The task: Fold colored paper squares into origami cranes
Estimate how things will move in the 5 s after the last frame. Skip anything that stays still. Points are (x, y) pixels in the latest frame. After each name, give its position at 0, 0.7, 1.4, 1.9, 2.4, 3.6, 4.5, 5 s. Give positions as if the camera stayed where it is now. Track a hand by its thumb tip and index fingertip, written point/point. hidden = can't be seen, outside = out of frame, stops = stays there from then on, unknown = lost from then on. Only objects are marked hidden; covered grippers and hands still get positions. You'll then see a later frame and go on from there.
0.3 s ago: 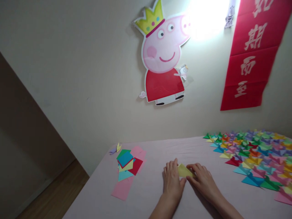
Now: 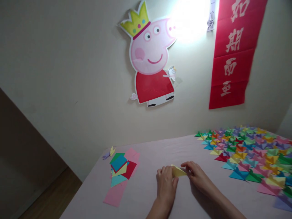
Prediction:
pale yellow origami paper: (179, 172) (173, 174) (173, 173) (174, 173) (173, 172) (175, 173) (174, 175) (177, 177)
left hand: (173, 177)/(175, 170) (172, 189)/(170, 169) (185, 203)/(177, 178) (188, 204)/(177, 177) (187, 204)/(177, 177) (179, 197)/(171, 180) (170, 175)/(175, 175) (169, 176)/(176, 179)
right hand: (188, 174)/(181, 169) (177, 175)/(181, 180) (177, 167)/(178, 171) (177, 167)/(178, 171) (176, 166)/(177, 170) (184, 174)/(178, 161) (185, 181)/(175, 176) (182, 182)/(181, 186)

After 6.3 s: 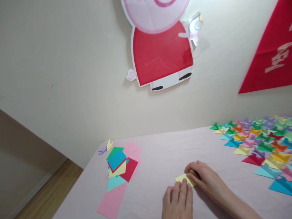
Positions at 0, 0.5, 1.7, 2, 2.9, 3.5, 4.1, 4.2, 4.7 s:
pale yellow origami paper: (186, 179) (185, 179) (188, 181) (188, 182) (195, 180) (181, 173) (178, 175) (178, 175) (177, 177)
left hand: (201, 212)/(189, 185) outside/(189, 184) outside/(182, 188) (194, 196)/(179, 168) (195, 192)/(188, 189) (177, 169)/(170, 161) (184, 178)/(171, 157) (185, 178)/(172, 158) (177, 172)/(172, 160)
right hand: (189, 172)/(186, 175) (187, 172)/(186, 176) (199, 175)/(190, 170) (196, 178)/(189, 168) (201, 174)/(199, 179) (192, 174)/(185, 169) (186, 172)/(183, 175) (185, 173)/(183, 177) (185, 175)/(181, 178)

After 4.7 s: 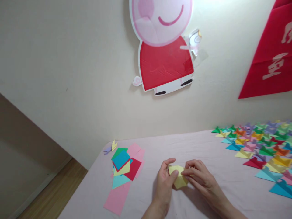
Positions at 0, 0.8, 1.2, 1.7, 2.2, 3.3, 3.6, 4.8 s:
pale yellow origami paper: (178, 176) (181, 176) (182, 176) (181, 173) (181, 175) (181, 175) (181, 175) (185, 170)
left hand: (179, 171)/(174, 160) (186, 180)/(177, 162) (183, 174)/(182, 173) (180, 172)/(180, 171) (181, 171)/(180, 172) (179, 170)/(178, 173) (179, 170)/(178, 173) (180, 173)/(182, 177)

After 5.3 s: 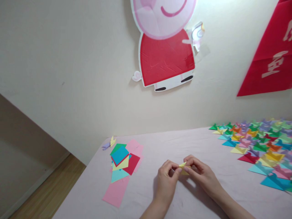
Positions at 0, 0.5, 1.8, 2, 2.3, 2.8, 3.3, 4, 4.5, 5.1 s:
pale yellow origami paper: (183, 168) (183, 173) (180, 174) (181, 177) (183, 175) stops
left hand: (180, 169)/(181, 172) (178, 167)/(179, 172) (177, 175)/(178, 179) (175, 181)/(182, 173) (174, 188)/(183, 177) (182, 193)/(186, 180) (189, 202)/(185, 182) (188, 199)/(184, 186) (189, 198)/(187, 180) (191, 199)/(187, 180)
right hand: (184, 167)/(187, 172) (181, 169)/(180, 170) (182, 168)/(183, 173) (183, 169)/(182, 171) (185, 166)/(182, 170) (192, 180)/(184, 171) (187, 175)/(187, 179) (185, 171)/(187, 176) (185, 171)/(187, 176) (185, 170)/(186, 173)

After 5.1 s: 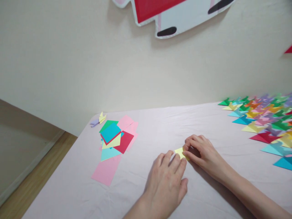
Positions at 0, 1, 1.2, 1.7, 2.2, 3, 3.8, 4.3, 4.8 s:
pale yellow origami paper: (181, 153) (177, 154) (179, 155) (177, 159) stops
left hand: (189, 180)/(187, 160) (192, 183)/(185, 162) (192, 178)/(186, 157) (177, 169)/(180, 163) (177, 163)/(179, 167) (174, 161)/(176, 165) (171, 161)/(175, 165) (171, 161)/(176, 165) (171, 161)/(175, 162)
right hand: (185, 150)/(185, 153) (194, 146)/(189, 147) (194, 155)/(188, 155) (185, 157)/(180, 161) (187, 159)/(181, 162) (185, 160)/(182, 163) (182, 156)/(182, 161) (185, 156)/(181, 159) (180, 158)/(179, 159)

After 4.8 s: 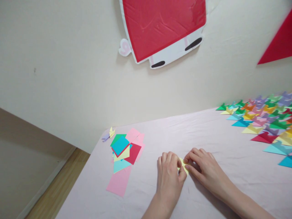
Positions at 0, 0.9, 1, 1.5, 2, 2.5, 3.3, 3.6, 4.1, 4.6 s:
pale yellow origami paper: (183, 166) (182, 167) (182, 167) (182, 167) (182, 166) (183, 168) (192, 172) (191, 171) stops
left hand: (178, 168)/(181, 168) (176, 171)/(181, 168) (177, 171)/(181, 167) (177, 171)/(180, 166) (172, 171)/(178, 166) (179, 173)/(181, 166) (188, 189)/(193, 178) (188, 187)/(194, 181) (187, 188)/(193, 184) (190, 189)/(197, 177)
right hand: (187, 164)/(185, 166) (191, 164)/(184, 166) (191, 164)/(184, 166) (189, 165)/(183, 165) (192, 163)/(184, 161) (197, 168)/(189, 158) (198, 172)/(196, 177) (197, 173)/(197, 177) (194, 167)/(196, 173) (194, 167)/(196, 172)

